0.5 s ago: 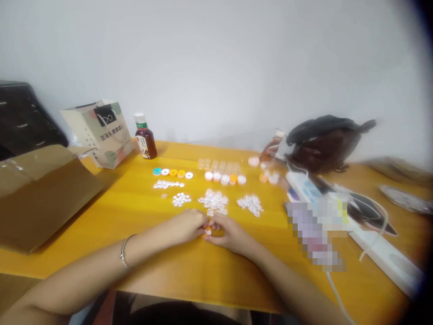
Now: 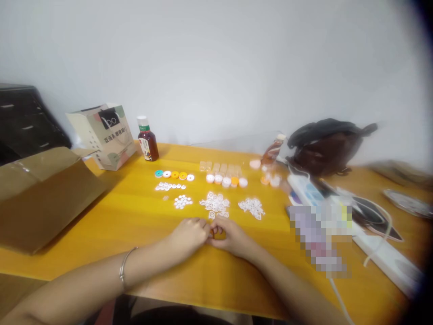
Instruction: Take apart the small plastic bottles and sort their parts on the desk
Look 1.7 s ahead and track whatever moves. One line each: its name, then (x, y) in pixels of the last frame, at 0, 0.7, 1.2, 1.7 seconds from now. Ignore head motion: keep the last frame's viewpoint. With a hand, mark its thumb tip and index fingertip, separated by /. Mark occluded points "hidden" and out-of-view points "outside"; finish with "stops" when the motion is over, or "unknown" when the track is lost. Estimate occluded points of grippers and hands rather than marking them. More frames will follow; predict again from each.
left hand: (206, 231)/(205, 233) (181, 196)/(179, 199) (184, 198)/(184, 200) (207, 236)/(209, 235)

